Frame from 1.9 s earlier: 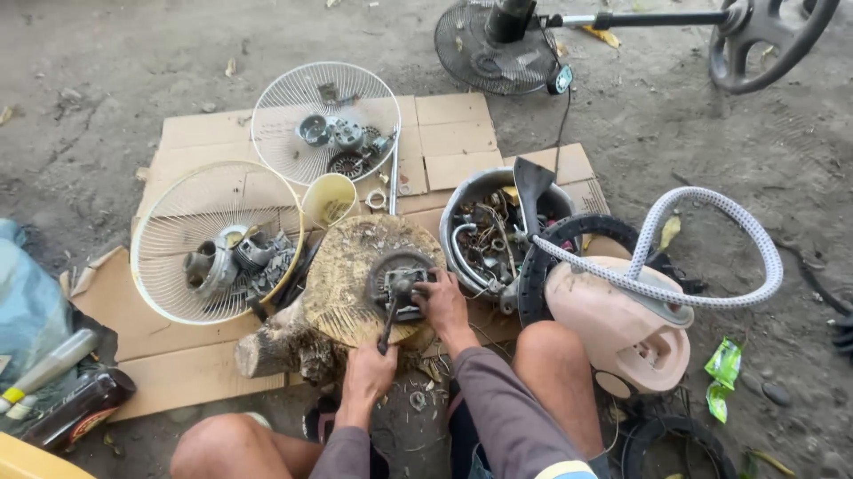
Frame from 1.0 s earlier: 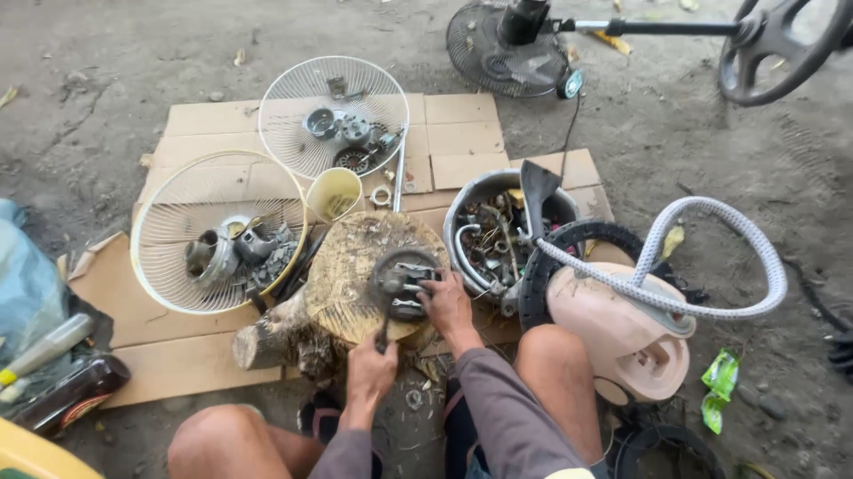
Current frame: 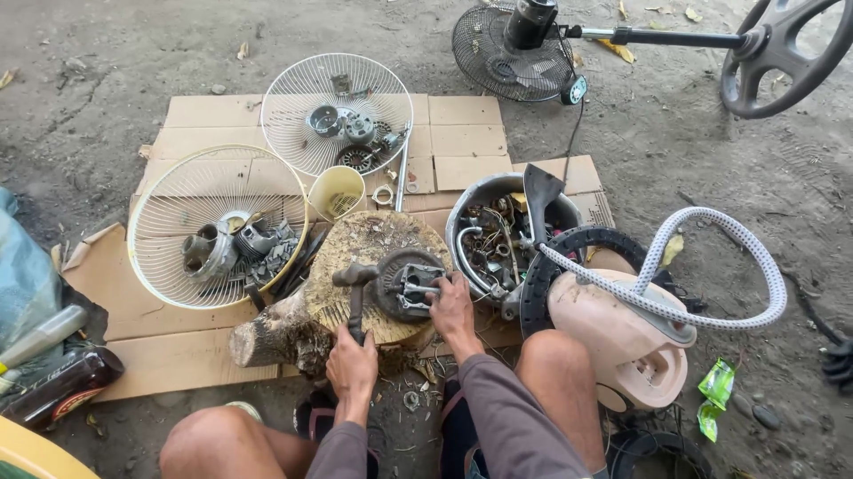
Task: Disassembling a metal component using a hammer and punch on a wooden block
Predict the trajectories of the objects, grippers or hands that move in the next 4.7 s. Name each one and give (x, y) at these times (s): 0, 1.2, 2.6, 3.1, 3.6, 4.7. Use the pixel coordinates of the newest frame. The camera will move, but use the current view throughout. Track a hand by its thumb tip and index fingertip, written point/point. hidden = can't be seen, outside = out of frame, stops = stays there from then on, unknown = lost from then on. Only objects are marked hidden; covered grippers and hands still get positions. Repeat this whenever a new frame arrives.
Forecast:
ball-peen hammer: (356, 306) (341, 278) (341, 278) (341, 278) (341, 278) (357, 301)
left hand: (367, 335)/(352, 328) (402, 296)/(408, 296) (358, 289)/(359, 293) (367, 284)/(369, 282) (383, 290)/(385, 289) (367, 332)/(343, 323)
right hand: (433, 295)/(432, 286) (424, 293)/(423, 284) (413, 318)/(422, 287) (420, 308)/(429, 278) (420, 315)/(425, 283) (415, 321)/(427, 281)

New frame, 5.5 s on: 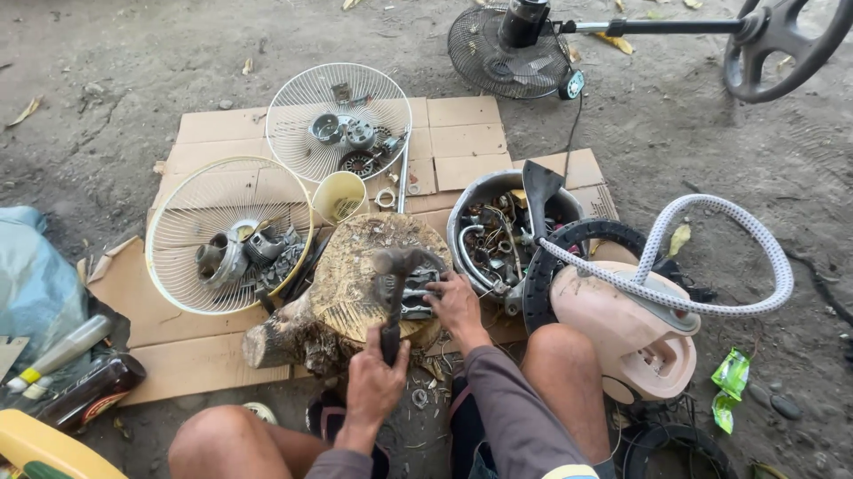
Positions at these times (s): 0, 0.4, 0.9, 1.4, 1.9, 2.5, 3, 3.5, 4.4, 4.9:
ball-peen hammer: (393, 303) (379, 301) (402, 310) (399, 310) (399, 315) (401, 312) (401, 316) (395, 313) (353, 304) (353, 304)
gray cast metal component: (418, 293) (417, 296) (418, 289) (420, 290) (420, 295) (423, 289) (423, 291) (421, 286) (437, 279) (437, 277)
left hand: (401, 346)/(389, 326) (395, 334)/(379, 314) (401, 351)/(392, 326) (394, 354)/(389, 332) (399, 348)/(390, 338) (398, 353)/(392, 347) (398, 356)/(391, 349) (397, 358)/(390, 350) (388, 322)/(377, 308) (408, 306)/(405, 302)
right hand: (425, 297)/(427, 289) (426, 295)/(428, 287) (427, 293)/(427, 283) (426, 295)/(425, 285) (427, 297)/(428, 286) (430, 297)/(429, 287) (429, 298)/(429, 288) (428, 295)/(427, 285) (445, 291)/(445, 286) (444, 289)/(445, 281)

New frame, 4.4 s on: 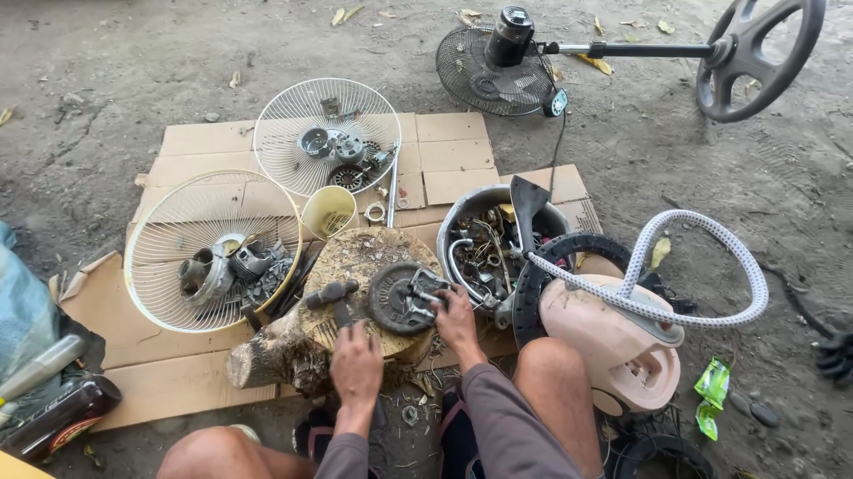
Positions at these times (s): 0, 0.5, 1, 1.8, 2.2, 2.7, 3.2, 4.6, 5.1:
ball-peen hammer: (341, 317) (341, 317) (355, 343) (351, 336) (351, 336) (351, 336) (343, 327) (398, 326) (415, 331)
gray cast metal component: (425, 293) (425, 291) (415, 303) (418, 305) (417, 304) (416, 305) (411, 303) (405, 306) (400, 310)
left hand: (375, 336)/(364, 323) (396, 320)/(393, 317) (346, 306)/(347, 303) (406, 304)/(399, 305) (288, 298)/(282, 295) (257, 307)/(261, 299) (362, 346)/(344, 346) (394, 371)/(391, 357) (410, 366)/(405, 348)
right hand: (433, 305)/(432, 300) (432, 303)/(433, 295) (422, 311)/(426, 304) (421, 312)/(425, 305) (422, 312)/(425, 305) (421, 314)/(424, 307) (425, 309)/(426, 302) (408, 342)/(418, 282) (406, 340)/(421, 280)

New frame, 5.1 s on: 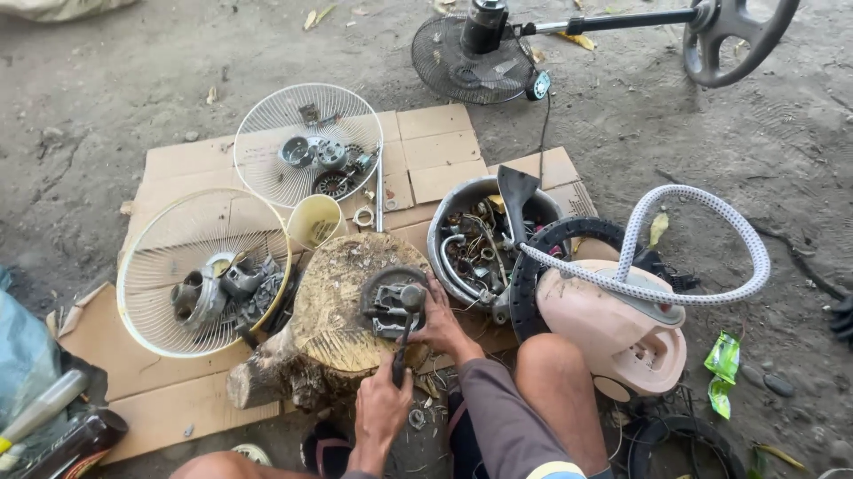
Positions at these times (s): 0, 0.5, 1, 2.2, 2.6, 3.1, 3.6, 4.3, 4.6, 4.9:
ball-peen hammer: (405, 333) (397, 332) (403, 336) (386, 323) (373, 333) (392, 339) (392, 328) (375, 323) (336, 370) (328, 365)
gray cast metal component: (393, 310) (386, 295) (391, 308) (405, 312) (407, 309) (389, 303) (388, 304) (403, 299) (414, 293) (412, 290)
left hand: (404, 368)/(399, 350) (400, 359)/(403, 359) (400, 364)/(393, 357) (395, 351)/(394, 358) (394, 351)/(395, 341) (397, 360)/(394, 354) (398, 358)/(397, 360) (384, 353)/(384, 358) (356, 379)/(366, 391) (354, 369)/(359, 379)
right hand: (402, 340)/(413, 278) (404, 336)/(410, 281) (400, 342)/(407, 287) (389, 346)/(410, 287) (389, 342)/(406, 280) (393, 336)/(406, 282) (392, 339)/(408, 283) (394, 339)/(417, 281) (410, 325)/(428, 269) (412, 322)/(429, 267)

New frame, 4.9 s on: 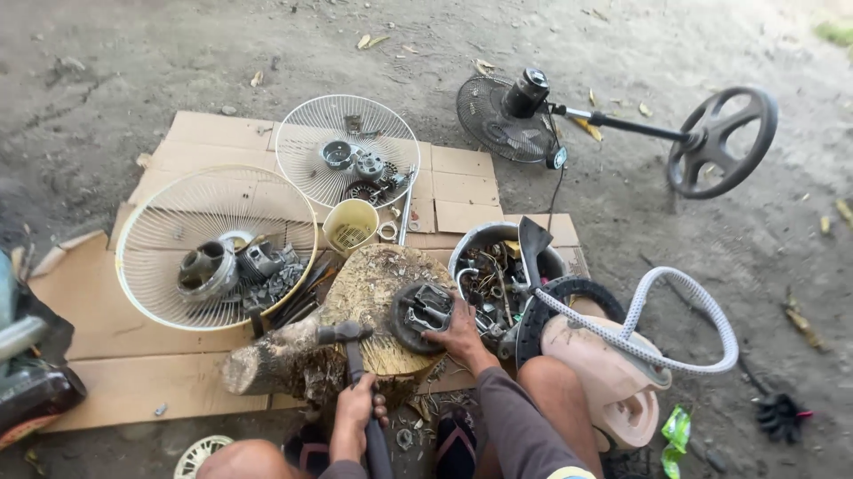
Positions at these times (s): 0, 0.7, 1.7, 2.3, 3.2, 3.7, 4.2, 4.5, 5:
ball-peen hammer: (355, 366) (350, 377) (362, 349) (357, 355) (406, 336) (409, 345) (413, 346) stops
gray cast metal component: (428, 309) (400, 319) (422, 319) (407, 316) (398, 326) (393, 332) (389, 327) (396, 321) (390, 332)
round dark iron plate: (422, 318) (396, 325) (415, 326) (403, 322) (397, 324) stops
left hand: (372, 376)/(376, 386) (366, 387)/(374, 399) (369, 377)/(369, 394) (372, 372)/(380, 391) (414, 360)/(410, 359) (413, 367)/(407, 364) (414, 361)/(411, 366) (414, 368)/(408, 365) (422, 357)/(420, 352)
right hand: (425, 339)/(446, 289) (407, 348)/(417, 288) (423, 349)/(438, 294) (416, 351)/(427, 290) (405, 360)/(421, 302) stops

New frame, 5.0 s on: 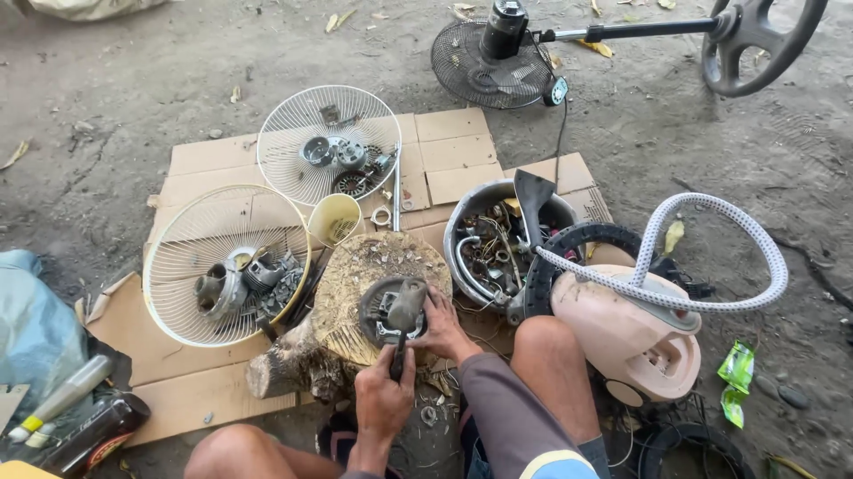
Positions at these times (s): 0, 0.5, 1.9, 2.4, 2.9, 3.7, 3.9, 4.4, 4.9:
ball-peen hammer: (403, 335) (404, 341) (402, 338) (388, 331) (401, 345) (374, 421) (411, 342) (407, 346) (377, 427)
gray cast metal component: (391, 319) (394, 317) (400, 320) (419, 317) (399, 323) (403, 310) (397, 313) (394, 318) (403, 312)
left hand: (410, 352)/(410, 346) (406, 360)/(404, 359) (409, 360)/(408, 354) (407, 350)/(405, 349) (405, 363)/(404, 362) (406, 386)/(392, 373) (412, 360)/(409, 363) (410, 366)/(406, 367) (420, 372)/(421, 364)

